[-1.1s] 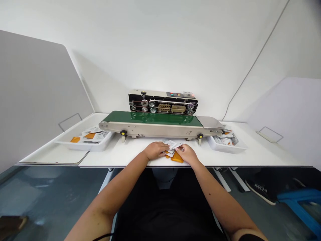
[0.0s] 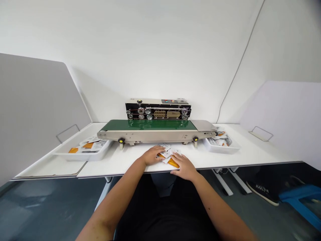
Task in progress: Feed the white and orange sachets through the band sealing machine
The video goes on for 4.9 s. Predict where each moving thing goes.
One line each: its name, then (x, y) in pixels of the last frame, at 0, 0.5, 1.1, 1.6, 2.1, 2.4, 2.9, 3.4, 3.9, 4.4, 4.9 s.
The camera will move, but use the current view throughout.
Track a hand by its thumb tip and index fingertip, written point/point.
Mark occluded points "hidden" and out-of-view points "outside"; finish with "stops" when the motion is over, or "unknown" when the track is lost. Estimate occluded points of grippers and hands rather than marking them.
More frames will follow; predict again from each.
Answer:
bunch of white and orange sachets: (169, 155) (161, 157) (150, 161) (150, 161) (150, 161) (150, 161) (150, 161) (155, 158) (154, 159) hidden hidden
orange sachet: (174, 163) (180, 159) (184, 150) (167, 160) (194, 117) (192, 117) (178, 118) (167, 118) stops
left hand: (164, 159)/(167, 151) (164, 160)/(166, 151) (164, 160)/(167, 151) (161, 152)/(161, 149) (159, 150)/(159, 148) (158, 150)/(159, 149) (159, 153)/(161, 149) (160, 156)/(162, 148) (161, 156)/(164, 150) (161, 151)/(161, 149) (159, 148)/(160, 143)
right hand: (172, 172)/(170, 156) (179, 160)/(177, 158) (184, 149)/(186, 148) (167, 157)/(165, 154) (196, 116)/(198, 116) (194, 118)/(196, 116) (184, 119)/(184, 116) (162, 155)/(161, 149) (165, 155)/(161, 151) (168, 151)/(166, 146) (167, 151)/(167, 144)

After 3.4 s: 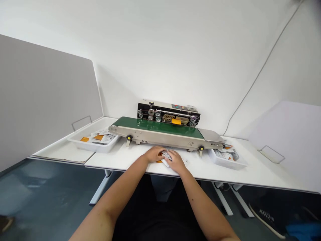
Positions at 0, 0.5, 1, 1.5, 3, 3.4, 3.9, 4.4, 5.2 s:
white sachet: hidden (167, 156) (168, 153) (170, 151) (190, 124) (178, 122) stops
white sachet: hidden hidden hidden hidden (182, 161) (178, 155) (178, 156) (169, 153) (168, 147)
left hand: (165, 158)/(167, 151) (166, 159)/(169, 153) (166, 154)/(166, 152) (165, 151)/(166, 146) (166, 154)/(166, 152) (166, 154)/(166, 152) (167, 154)/(167, 151) (166, 151)/(166, 147) (165, 148)/(162, 146)
right hand: (166, 158)/(166, 152) (169, 158)/(166, 154) (173, 155)/(172, 150) (173, 155)/(173, 148) (195, 123)/(195, 125) (177, 154)/(178, 148) (175, 159)/(177, 148) (171, 156)/(170, 149) (174, 153)/(173, 150)

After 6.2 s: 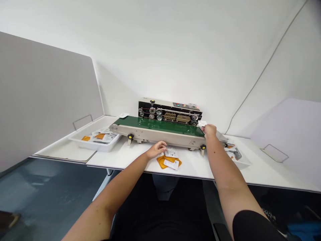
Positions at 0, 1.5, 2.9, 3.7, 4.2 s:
white sachet: (202, 124) (164, 118) (164, 118) hidden hidden
white sachet: (172, 153) (172, 153) (204, 123) (178, 120) (178, 120)
orange sachet: (171, 159) (171, 159) (171, 159) (171, 159) (175, 153)
right hand: (203, 124)/(204, 123) (177, 153)/(175, 150) (203, 125)/(203, 125) (176, 146)/(175, 141) (174, 153)/(173, 146)

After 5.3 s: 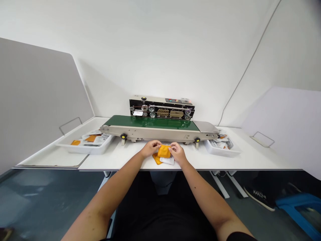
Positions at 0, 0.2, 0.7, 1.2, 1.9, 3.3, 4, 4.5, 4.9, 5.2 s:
orange sachet: (164, 151) (164, 151) (169, 143) (172, 132) (176, 119) (176, 119) (176, 119) (176, 119) hidden hidden
white sachet: (168, 160) (168, 160) (168, 160) (168, 160) (168, 160) (173, 151) (172, 154) (167, 160) (164, 157) (164, 152)
left hand: (162, 146)/(162, 146) (162, 146)/(161, 145) (162, 147)/(160, 146) (163, 148)/(161, 148) (162, 148)/(161, 149) (162, 149)/(161, 149) (163, 152)/(163, 148) (164, 155)/(164, 153) (162, 150)/(161, 150) (162, 147)/(159, 147)

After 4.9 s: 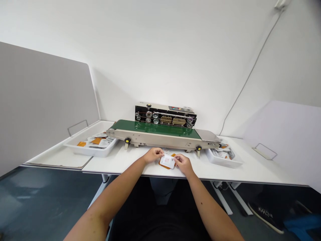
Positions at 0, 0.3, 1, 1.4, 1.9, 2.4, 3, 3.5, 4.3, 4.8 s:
white sachet: (168, 161) (169, 156) (174, 139) (196, 126) (182, 125) (164, 122) stops
orange sachet: (164, 165) (164, 165) (164, 165) (164, 165) (164, 165) (164, 165) (164, 165) (164, 165) (167, 154) (167, 153)
left hand: (165, 155)/(163, 156) (165, 153)/(162, 153) (165, 155)/(163, 156) (165, 156)/(163, 156) (165, 156)/(163, 157) (164, 155)/(162, 156) (164, 155)/(163, 155) (164, 156)/(164, 154) (162, 150)/(162, 147) (163, 150)/(163, 148)
right hand: (174, 159)/(174, 159) (177, 157)/(176, 156) (178, 140)/(177, 139) (197, 126)/(197, 126) (187, 125)/(187, 126) (171, 148)/(169, 147) (163, 157)/(163, 156) (161, 159)/(165, 159) (169, 153)/(168, 147) (169, 153)/(168, 148)

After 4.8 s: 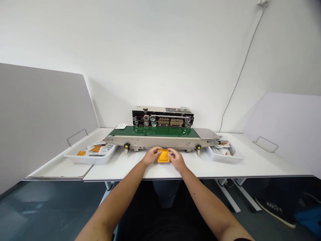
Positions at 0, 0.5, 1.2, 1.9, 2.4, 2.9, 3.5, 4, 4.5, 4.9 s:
orange sachet: (164, 155) (164, 160) (164, 156) (193, 123) (177, 126) (185, 125) (168, 124) stops
orange sachet: (164, 161) (164, 161) (164, 161) (164, 161) (164, 161) (164, 161) (172, 161) (167, 158) (166, 161) (169, 163)
right hand: (169, 155)/(167, 150) (167, 158)/(165, 151) (167, 156)/(166, 153) (197, 123)/(197, 122) (185, 122)/(186, 122) (189, 125)/(192, 124) (173, 165)/(174, 156) (168, 160)/(164, 151) (165, 156)/(163, 155) (167, 155)/(166, 154)

